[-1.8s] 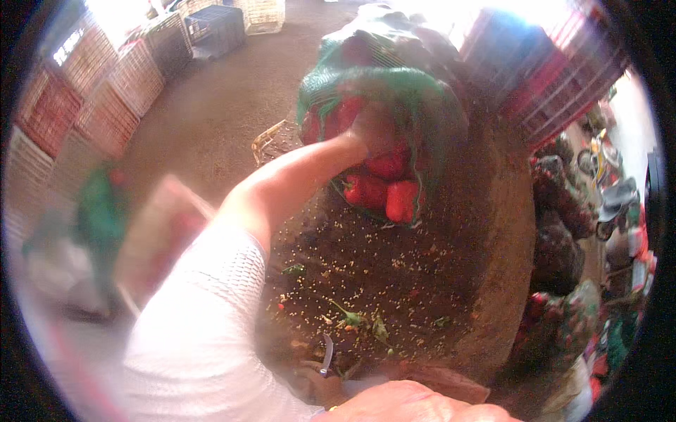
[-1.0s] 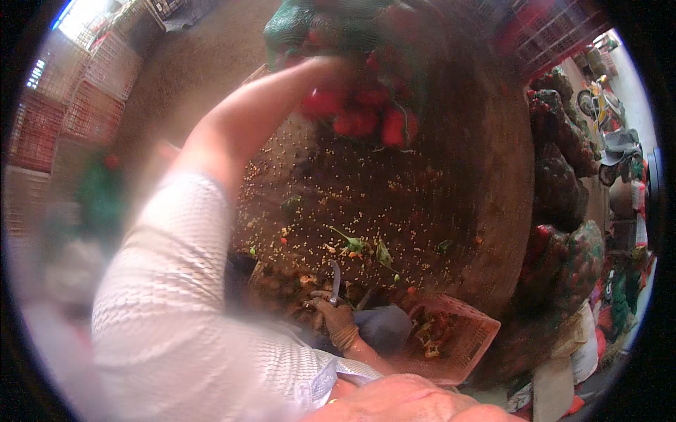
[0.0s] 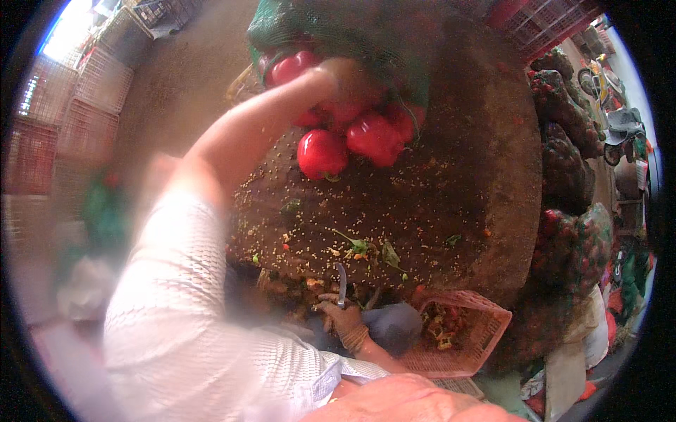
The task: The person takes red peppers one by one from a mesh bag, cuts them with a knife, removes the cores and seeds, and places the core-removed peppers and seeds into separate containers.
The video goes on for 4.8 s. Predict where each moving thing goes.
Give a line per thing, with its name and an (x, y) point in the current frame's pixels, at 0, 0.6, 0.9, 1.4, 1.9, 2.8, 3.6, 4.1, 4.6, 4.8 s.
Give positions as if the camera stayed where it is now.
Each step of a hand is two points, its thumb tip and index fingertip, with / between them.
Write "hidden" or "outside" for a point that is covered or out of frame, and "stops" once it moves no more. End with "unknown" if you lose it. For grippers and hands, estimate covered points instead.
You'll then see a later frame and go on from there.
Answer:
curved knife: (342, 286) (338, 293) (335, 288) (343, 284) (330, 294) (334, 288) (335, 294) (338, 291) (344, 273) (345, 280)
green mesh bag: (343, 44) (339, 42) (357, 58) (354, 50) (358, 30) (350, 34) (358, 33) (352, 38) (316, 36) (316, 36)
red bell pepper: (375, 137) (357, 248) (369, 229) stops
red bell pepper: (343, 109) (394, 163) (396, 175) stops
red bell pepper: (401, 119) (401, 119) (401, 119) (401, 119) (401, 119) (401, 119) (407, 111) (409, 135) stops
red bell pepper: hidden hidden hidden hidden hidden hidden (325, 69) (341, 81) (363, 99) (344, 97)
left hand: (372, 102)/(363, 98) (361, 59)/(359, 50) (338, 58)/(334, 52) (335, 110)/(339, 106) (368, 60)/(365, 55) (393, 99)/(399, 92) outside (318, 19)/(314, 11) (341, 76)/(347, 64) (237, 89)/(228, 81)
right hand: (323, 304)/(319, 301) (320, 310)/(317, 306) (320, 309)/(317, 303) (327, 303)/(323, 300) (319, 313)/(316, 307) (322, 310)/(318, 313) (320, 311)/(317, 308) (322, 312)/(321, 309) (329, 303)/(327, 308) (326, 310)/(328, 317)

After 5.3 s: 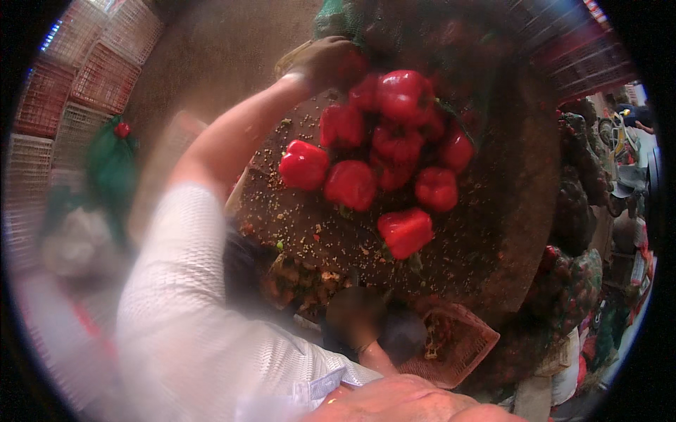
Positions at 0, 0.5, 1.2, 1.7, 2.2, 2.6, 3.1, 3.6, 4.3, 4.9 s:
curved knife: hidden hidden (349, 303) (322, 339) (316, 341) (324, 330) (333, 318) (348, 355) (365, 362) (373, 370)
red bell pepper: (304, 165) (304, 165) (310, 189) (294, 350) (301, 357) (300, 335) (296, 298) (321, 374) (316, 364) (316, 389)
red bell pepper: (350, 69) (335, 75) (331, 90) stops
left hand: (346, 67)/(350, 48) (331, 82)/(337, 61) (315, 199)/(320, 165) (304, 343)/(296, 305) (304, 345)/(306, 324) (305, 323)/(297, 293) (295, 280)/(299, 256) (325, 356)/(329, 329) (313, 338)/(331, 327) (226, 243)/(224, 226)
right hand: (334, 305)/(336, 298) (335, 307)/(332, 304) (330, 315)/(331, 309) (302, 354)/(305, 338) (293, 349)/(308, 332) (289, 335)/(292, 323) (309, 336)/(309, 327) (311, 372)/(329, 337) (321, 376)/(330, 364) (328, 380)/(324, 354)

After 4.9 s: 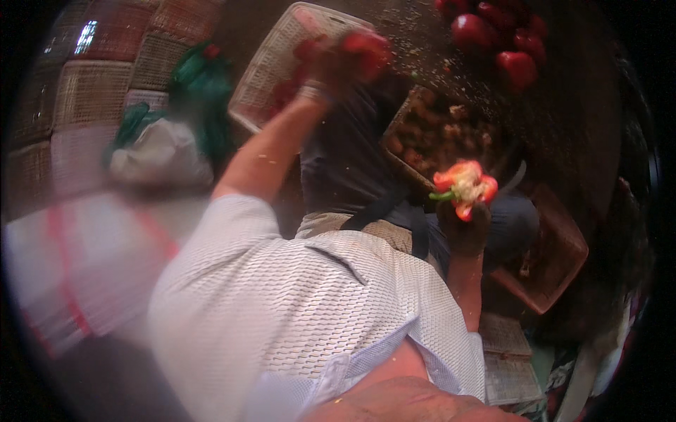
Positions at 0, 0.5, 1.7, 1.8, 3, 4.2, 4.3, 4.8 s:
curved knife: (514, 178) (483, 152) (522, 173) (523, 176) (484, 171) (449, 158) (450, 143) (463, 144)
red bell pepper: (465, 188) (453, 167) (478, 181) (481, 185) hidden hidden hidden hidden
red bell pepper: (473, 32) (473, 32) hidden hidden (470, 22) (447, 149) (450, 139) (433, 91)
left hand: (356, 66)/(356, 50) (433, 181)/(458, 161) (448, 168)/(468, 141) (450, 172)/(472, 144) outside/(453, 16) (436, 164)/(465, 128) (446, 152)/(457, 111) (429, 65)/(425, 68)
right hand: (467, 198)/(458, 172) (430, 176)/(437, 154) (504, 187)/(477, 169) (507, 187)/(479, 171) (461, 177)/(451, 175) (430, 162)/(434, 157) (429, 156)/(432, 152) (420, 145)/(424, 140)

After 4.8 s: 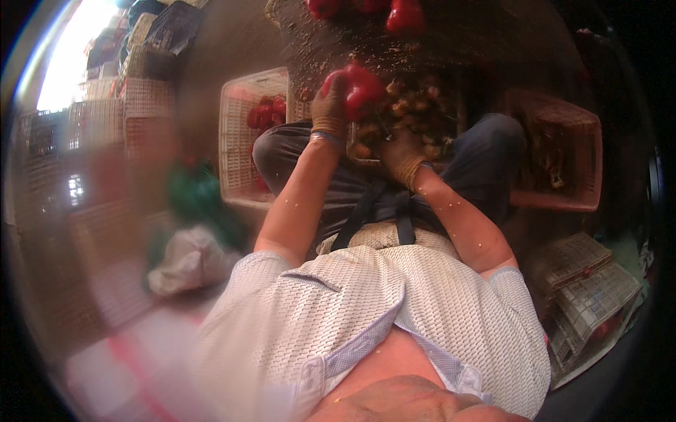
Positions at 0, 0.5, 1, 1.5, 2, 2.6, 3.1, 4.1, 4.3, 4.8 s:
curved knife: (410, 116) (421, 109) (433, 115) (430, 123) (424, 99) (433, 122) (439, 107) (424, 100) (448, 107) (446, 105)
red bell pepper: (355, 91) (383, 128) (394, 145) (382, 148) (389, 125) (406, 152) (407, 146) (270, 98) hidden hidden
red bell pepper: (406, 18) (406, 18) (406, 18) (406, 18) (406, 18) (406, 18) (406, 18) (406, 18) (406, 18) (443, 48)
left hand: (337, 73)/(341, 76) (383, 117)/(374, 104) (386, 110)/(395, 115) (378, 141)/(384, 123) (295, 136)/(287, 98) (404, 177)/(408, 144) (389, 148)/(383, 114) (302, 98)/(280, 81) (381, 15)/(365, 19) (438, 61)/(452, 28)
right hand: (370, 143)/(375, 135) (401, 146)/(403, 123) (406, 152)/(405, 130) (406, 169)/(401, 156) (388, 141)/(384, 119) (400, 159)/(403, 142) (412, 142)/(409, 131) (405, 132)/(397, 127) (425, 124)/(421, 120) (427, 120)/(422, 119)

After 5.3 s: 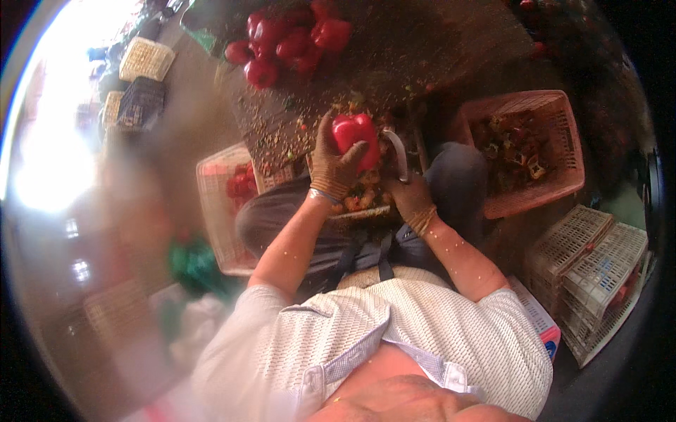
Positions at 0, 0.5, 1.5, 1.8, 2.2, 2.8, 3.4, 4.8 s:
curved knife: (399, 154) (391, 162) (373, 180) (391, 166) (389, 177) (280, 142) (243, 226) (309, 115)
red bell pepper: (355, 140) (297, 154) (339, 211) (332, 203) (327, 210) (173, 241) (225, 256) (262, 143)
left hand: (367, 143)/(333, 114) (302, 137)/(286, 124) (348, 203)/(334, 170) (298, 167)/(341, 161) (322, 215)/(336, 173) (215, 228)/(190, 221) (211, 260)/(232, 247) (275, 131)/(281, 124)
right hand: (384, 177)/(383, 170) (339, 201)/(344, 183) (353, 223)/(352, 189) (365, 208)/(363, 189) (375, 227)/(368, 212) (292, 188)/(286, 182) (254, 253)/(257, 243) (303, 151)/(302, 144)

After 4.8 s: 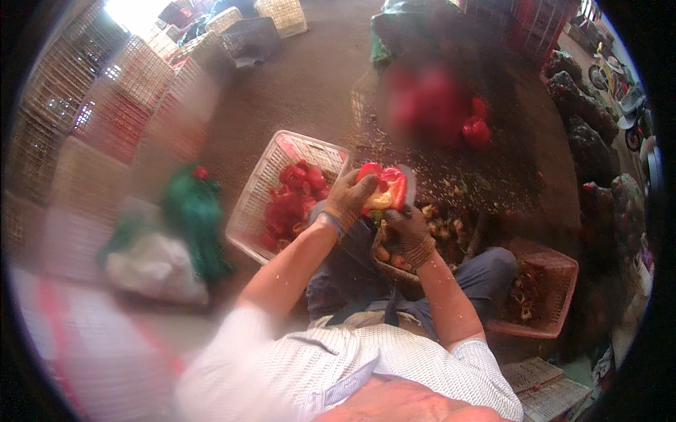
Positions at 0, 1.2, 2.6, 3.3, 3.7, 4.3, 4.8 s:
curved knife: (409, 187) (445, 235) (433, 239) (434, 248) (431, 260) (399, 260) (404, 260)
red bell pepper: (381, 188) (420, 256) hidden hidden hidden hidden hidden
red bell pepper: hidden hidden (398, 103) (404, 142) (386, 222) (399, 264) (375, 210)
left hand: (373, 177)/(376, 174) (421, 265)/(429, 255) (346, 118)/(329, 115) (413, 144)/(402, 121) (365, 194)/(392, 197) (395, 267)/(392, 236) (352, 180)/(355, 177)
right hand: (388, 210)/(385, 202) (427, 253)/(424, 252) (413, 260)/(415, 248) (414, 257)/(423, 240) (409, 278)/(409, 271) (383, 273)/(384, 265) (384, 279)/(382, 274)

